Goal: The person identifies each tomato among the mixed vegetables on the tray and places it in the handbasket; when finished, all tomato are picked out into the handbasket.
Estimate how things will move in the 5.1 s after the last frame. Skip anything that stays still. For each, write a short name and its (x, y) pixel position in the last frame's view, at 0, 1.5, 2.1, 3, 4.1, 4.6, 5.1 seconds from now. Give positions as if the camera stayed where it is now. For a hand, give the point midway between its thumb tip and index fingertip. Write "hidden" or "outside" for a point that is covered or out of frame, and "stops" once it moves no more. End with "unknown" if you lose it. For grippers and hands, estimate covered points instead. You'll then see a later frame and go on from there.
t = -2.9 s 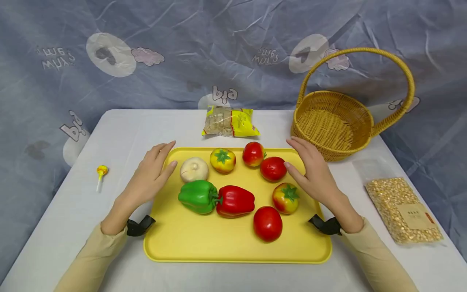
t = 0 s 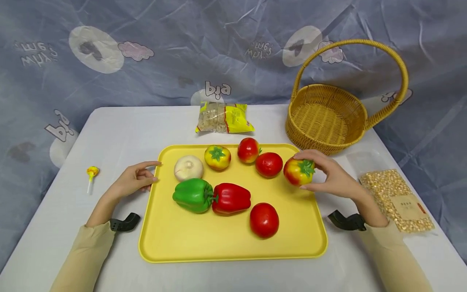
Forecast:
yellow-red tomato with green top: (298, 171) (316, 124) (315, 124) (318, 121) stops
right hand: (304, 173) (319, 121) (323, 119) (339, 122) (307, 146) (289, 154) (274, 164)

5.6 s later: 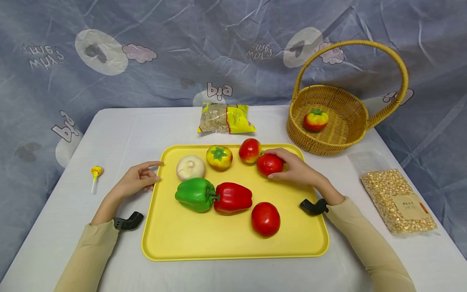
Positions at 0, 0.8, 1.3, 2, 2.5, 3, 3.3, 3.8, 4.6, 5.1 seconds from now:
red tomato: (270, 165) (292, 153) (316, 133) (321, 125) (319, 123) stops
right hand: (271, 166) (295, 154) (320, 133) (324, 122) (321, 119) (320, 120) (321, 119) (328, 119) (341, 120) (332, 123)

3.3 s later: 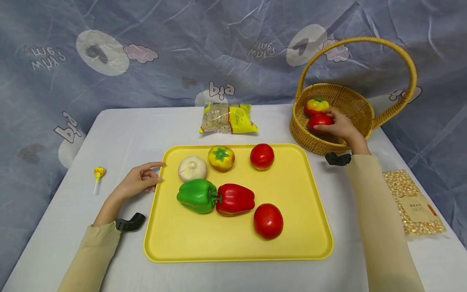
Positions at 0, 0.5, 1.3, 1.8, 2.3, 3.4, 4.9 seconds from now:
right hand: (325, 119) (332, 119) (346, 120) (337, 123) (316, 132) (278, 148) (271, 151)

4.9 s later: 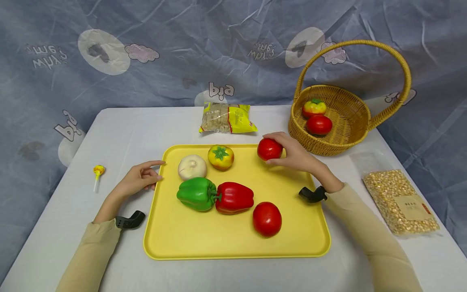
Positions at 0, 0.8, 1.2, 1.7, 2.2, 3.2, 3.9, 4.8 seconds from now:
red tomato with green stem: (269, 149) (313, 123) (317, 124) (312, 122) stops
right hand: (270, 150) (316, 121) (321, 119) (315, 120) (315, 118) (323, 118) (316, 116) (279, 128)

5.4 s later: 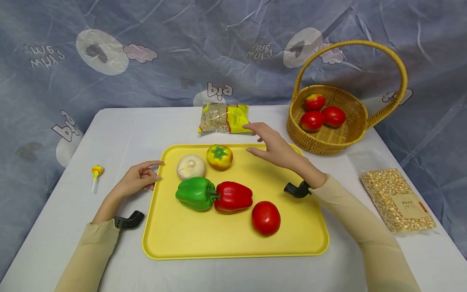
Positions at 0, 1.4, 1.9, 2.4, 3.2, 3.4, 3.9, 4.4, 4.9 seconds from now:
yellow-red tomato with green top: (220, 157) (219, 158) (221, 158) (230, 155) (272, 136) (289, 128) (318, 122) (316, 125) (306, 122)
right hand: (250, 138) (222, 159) (224, 159) (232, 158) (273, 137) (291, 129) (321, 120) (319, 125) (309, 123)

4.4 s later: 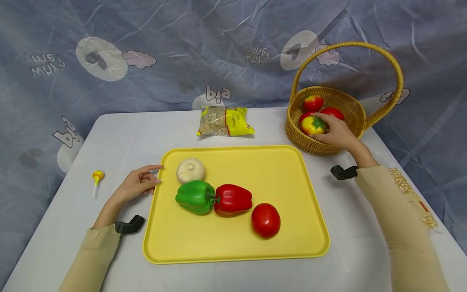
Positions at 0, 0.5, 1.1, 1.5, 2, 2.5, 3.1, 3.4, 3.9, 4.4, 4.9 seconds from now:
yellow-red tomato with green top: (314, 126) (303, 123) stops
right hand: (317, 126) (307, 124) (307, 123) (312, 123) (321, 124) (321, 131) (313, 154) (306, 171) (287, 195) (271, 218) (269, 224)

